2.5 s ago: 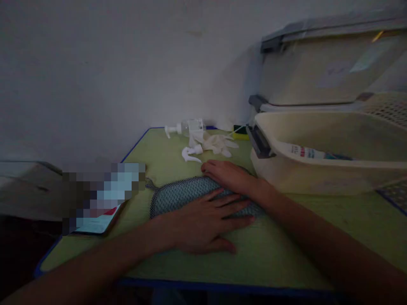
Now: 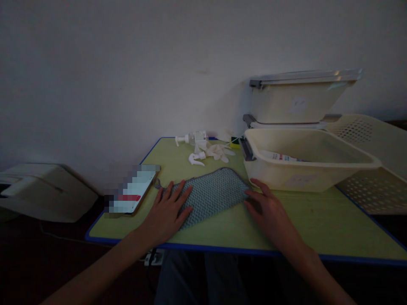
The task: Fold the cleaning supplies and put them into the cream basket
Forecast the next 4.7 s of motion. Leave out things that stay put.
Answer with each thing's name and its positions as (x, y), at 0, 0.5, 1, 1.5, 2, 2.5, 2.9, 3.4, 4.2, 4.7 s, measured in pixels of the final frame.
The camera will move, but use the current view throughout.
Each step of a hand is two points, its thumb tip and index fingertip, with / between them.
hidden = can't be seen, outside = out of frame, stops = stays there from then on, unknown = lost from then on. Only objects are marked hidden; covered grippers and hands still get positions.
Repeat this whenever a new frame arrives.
blue-green woven cleaning cloth: (208, 196) (206, 191) (217, 170) (217, 180) (214, 178) (214, 178) (214, 179) (215, 179) (222, 185) (215, 179)
left hand: (191, 207)/(192, 188) (193, 215)/(204, 197) (222, 191)/(222, 183) (203, 199)/(203, 188) (201, 197)/(198, 172) (200, 197)/(200, 172) (197, 198)/(199, 172) (193, 193)/(202, 175) (219, 193)/(231, 187) (230, 208)/(245, 204)
right hand: (248, 199)/(242, 193) (238, 188)/(231, 174) (224, 184)/(216, 183) (222, 190)/(218, 196) (214, 194)/(213, 203) (213, 196)/(210, 205) (213, 196)/(211, 204) (210, 206)/(210, 210) (220, 209)/(212, 215) (233, 176)/(221, 174)

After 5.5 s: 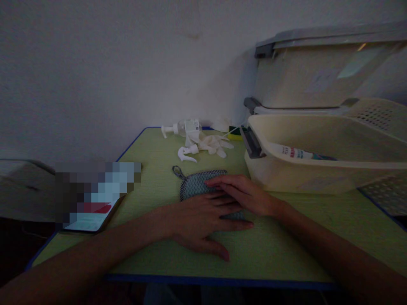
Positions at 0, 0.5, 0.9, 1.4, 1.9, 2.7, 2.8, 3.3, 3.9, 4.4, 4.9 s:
blue-green woven cleaning cloth: (205, 188) (204, 192) (212, 209) (234, 226) (231, 231) (233, 232) (234, 231) stops
left hand: (229, 256)/(253, 226) (231, 266)/(252, 226) (215, 183)/(219, 187) (196, 181)/(193, 177) (196, 184)/(195, 182) (191, 182)/(198, 180) (190, 177)/(197, 170) (197, 182)/(200, 174) (205, 190)/(202, 176) (206, 192)/(205, 175) (203, 190)/(212, 195)
right hand: (219, 184)/(206, 185) (219, 183)/(208, 184) (221, 182)/(211, 186) (232, 195)/(230, 201) (213, 193)/(195, 190) (228, 199)/(217, 206) (228, 199)/(217, 206) (226, 197)/(210, 203) (226, 196)/(210, 200) (224, 198)/(214, 204) (231, 199)/(227, 211)

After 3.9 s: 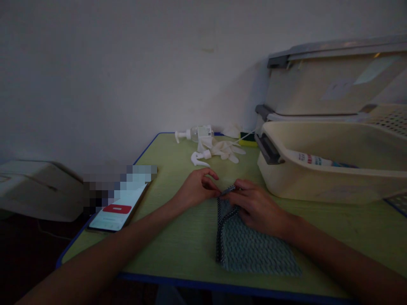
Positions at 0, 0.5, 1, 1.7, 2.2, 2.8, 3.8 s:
blue-green woven cleaning cloth: (252, 237) (253, 237) (253, 235) (248, 229) (247, 230) (248, 233) (238, 217)
left hand: (221, 195)/(218, 181) (221, 198)/(220, 180) (218, 195)/(227, 200) (225, 207)/(229, 203) (213, 196)/(227, 201) (215, 187)/(226, 178) (229, 232)/(238, 192)
right hand: (242, 202)/(225, 206) (241, 203)/(231, 209) (252, 205)/(247, 217) (255, 200)/(250, 211) (235, 192)/(226, 186) (228, 205)/(222, 203) (237, 204)/(227, 190)

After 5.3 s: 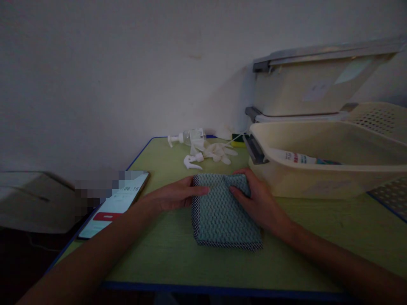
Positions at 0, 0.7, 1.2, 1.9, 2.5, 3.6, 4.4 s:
blue-green woven cleaning cloth: (225, 209) (219, 201) (220, 199) (218, 198) (216, 195) (217, 206) (218, 204)
left hand: (212, 188)/(217, 185) (204, 192)/(205, 174) (204, 212)/(211, 171) (205, 201)/(208, 171) (199, 194)/(205, 174) (193, 195)/(200, 203) (187, 196)/(196, 202)
right hand: (234, 185)/(232, 178) (214, 263)/(195, 223) (220, 270)/(197, 221) (223, 215)/(213, 216) (231, 188)/(227, 162) (229, 200)/(228, 207) (235, 198)/(231, 204)

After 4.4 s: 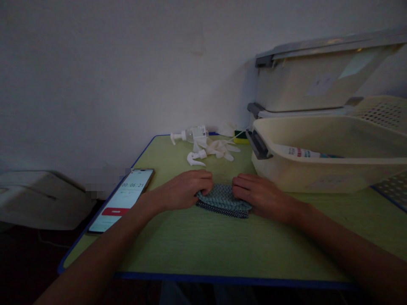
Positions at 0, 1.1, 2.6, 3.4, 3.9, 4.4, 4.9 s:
left hand: (192, 192)/(201, 197) (209, 209)/(203, 203) (218, 203)/(211, 194) (217, 211)/(219, 177) (214, 215)/(217, 177) (226, 200)/(225, 179) (226, 210)/(223, 183)
right hand: (239, 193)/(235, 199) (239, 216)/(240, 209) (223, 204)/(228, 200) (225, 207)/(220, 180) (224, 222)/(222, 180) (225, 194)/(221, 172) (222, 207)/(219, 181)

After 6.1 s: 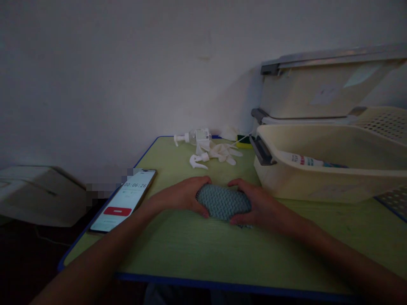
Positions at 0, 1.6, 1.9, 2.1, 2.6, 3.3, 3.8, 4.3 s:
blue-green woven cleaning cloth: (223, 202) (224, 172) (227, 173) (227, 171) (304, 104) (323, 132) (309, 165) (295, 178)
left hand: (210, 215)/(211, 190) (206, 158)/(200, 160) (204, 153)/(204, 157) (204, 153)/(207, 156) (261, 93)/(249, 107) (297, 127)/(297, 116) (282, 156)/(292, 147) (277, 164)/(280, 162)
right hand: (232, 220)/(228, 187) (233, 187)/(229, 182) unknown

